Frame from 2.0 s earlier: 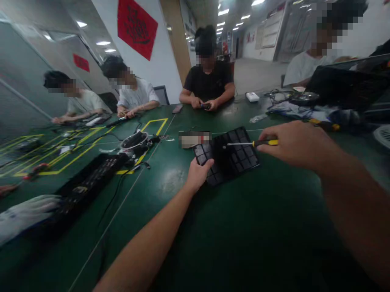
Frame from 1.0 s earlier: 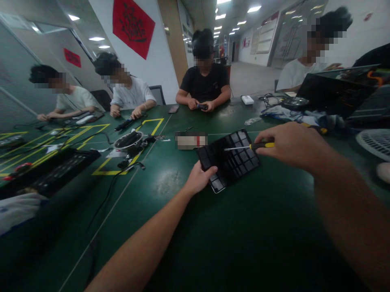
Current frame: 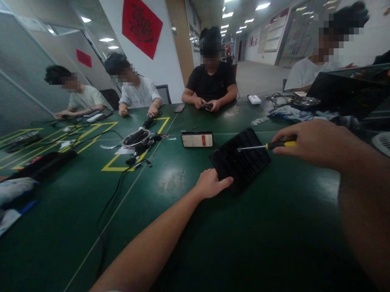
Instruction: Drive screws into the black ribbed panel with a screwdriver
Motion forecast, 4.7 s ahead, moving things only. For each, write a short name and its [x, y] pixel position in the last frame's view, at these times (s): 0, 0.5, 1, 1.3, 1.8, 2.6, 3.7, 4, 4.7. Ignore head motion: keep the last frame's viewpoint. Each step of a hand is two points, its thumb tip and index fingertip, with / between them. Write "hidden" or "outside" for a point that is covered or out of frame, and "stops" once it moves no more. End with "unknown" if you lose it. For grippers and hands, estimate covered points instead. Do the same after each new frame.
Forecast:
black ribbed panel: [240, 161] [240, 161] [237, 159] [237, 159] [232, 159] [231, 160] [230, 161] [228, 158] [231, 158]
yellow and black screwdriver: [269, 146] [269, 145] [275, 139] [276, 137] [267, 144] [263, 147] stops
left hand: [232, 179]/[227, 177] [233, 178]/[228, 177] [222, 164]/[221, 161] [222, 165]/[220, 162] [219, 160]/[213, 157] stops
right hand: [275, 146]/[273, 144] [275, 146]/[273, 143] [280, 140]/[280, 137] [282, 139]/[281, 137] [276, 145]/[270, 142] [269, 148]/[265, 145] [265, 147]/[266, 150] [264, 147]/[263, 148] [263, 147]/[268, 149]

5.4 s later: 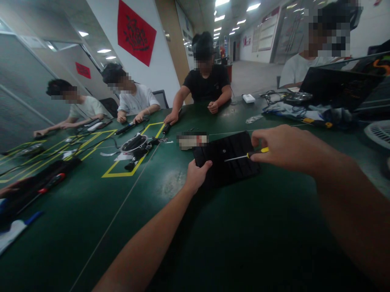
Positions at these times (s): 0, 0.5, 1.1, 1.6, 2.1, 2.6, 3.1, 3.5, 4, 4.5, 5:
yellow and black screwdriver: [250, 155] [257, 143] [250, 148] [250, 149] [252, 148] [254, 143] [259, 139] [257, 142] [252, 146] stops
right hand: [253, 156]/[255, 150] [265, 145]/[263, 141] [256, 149]/[256, 146] [250, 148]/[257, 146] [252, 147]/[258, 146] [257, 142]/[261, 141] [260, 139]/[266, 139] [259, 144]/[264, 142] [256, 147]/[255, 146] [254, 145]/[258, 147] [254, 146]/[259, 151]

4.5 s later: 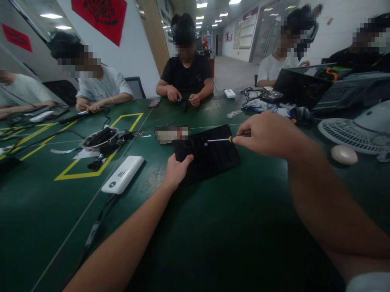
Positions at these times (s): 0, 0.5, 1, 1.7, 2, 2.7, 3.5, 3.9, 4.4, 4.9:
right hand: [234, 138]/[237, 140] [233, 140]/[238, 144] [232, 142]/[234, 142] [233, 139]/[236, 140] [232, 138]/[237, 140] [241, 143]/[238, 136] [238, 136]/[231, 132] [238, 136]/[230, 134] [236, 136]/[231, 133] [233, 136]/[235, 136]

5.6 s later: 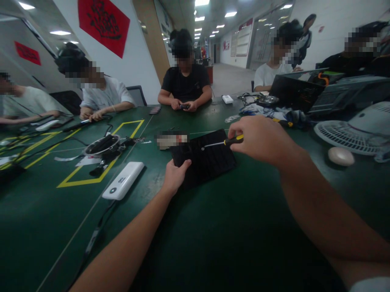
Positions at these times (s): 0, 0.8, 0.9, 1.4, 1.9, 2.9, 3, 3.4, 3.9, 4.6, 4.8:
black ribbed panel: [204, 158] [204, 158] [204, 158] [215, 154] [219, 149] stops
yellow and black screwdriver: [226, 142] [224, 145] [225, 144] [235, 140] [244, 125] [258, 114] [264, 129] [270, 148] [270, 149] [271, 136] [257, 122]
left hand: [192, 160]/[187, 158] [192, 160]/[187, 158] [192, 160]/[187, 156] [202, 156]/[199, 153] [207, 147]/[204, 145] [208, 148]/[205, 146] [208, 148]/[205, 145] [201, 145]/[198, 142] [204, 147]/[202, 143] [207, 148]/[205, 146] [207, 149]/[205, 147]
right hand: [234, 144]/[229, 139] [232, 144]/[227, 142] [232, 144]/[227, 142] [238, 138]/[239, 138] [249, 123]/[248, 125] [264, 119]/[264, 121] [264, 131]/[267, 134] [270, 149]/[273, 154] [266, 150]/[274, 146] [270, 140]/[270, 138] [258, 130]/[259, 123]

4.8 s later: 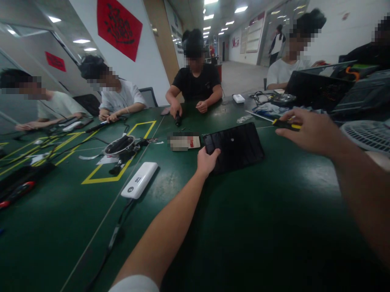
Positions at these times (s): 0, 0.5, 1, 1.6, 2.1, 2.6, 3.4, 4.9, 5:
yellow and black screwdriver: [276, 122] [273, 128] [263, 133] [257, 131] [257, 132] [256, 133] [255, 133] stops
right hand: [278, 131]/[278, 124] [280, 133]/[280, 126] [275, 135]/[266, 132] [271, 131]/[259, 131] [270, 133]/[257, 131] [262, 132]/[259, 131] [261, 134]/[257, 132] [256, 135]/[257, 133] [258, 138]/[257, 133]

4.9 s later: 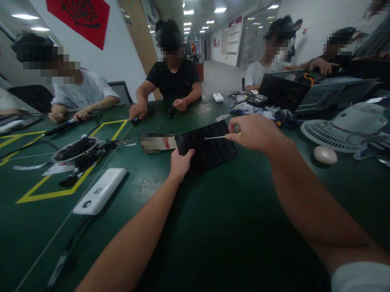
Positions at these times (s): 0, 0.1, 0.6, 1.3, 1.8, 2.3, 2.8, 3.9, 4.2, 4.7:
yellow and black screwdriver: [227, 136] [227, 136] [228, 134] [230, 133] [229, 134] [229, 134] [229, 135] [228, 135] [228, 135] [244, 113]
right hand: [229, 136]/[231, 134] [232, 139]/[231, 133] [228, 134]/[233, 135] [233, 136]/[235, 132] [232, 138]/[235, 135] [229, 135]/[236, 136] [229, 135]/[234, 136] [233, 139]/[232, 135] [230, 137]/[232, 135] [244, 113]/[247, 121]

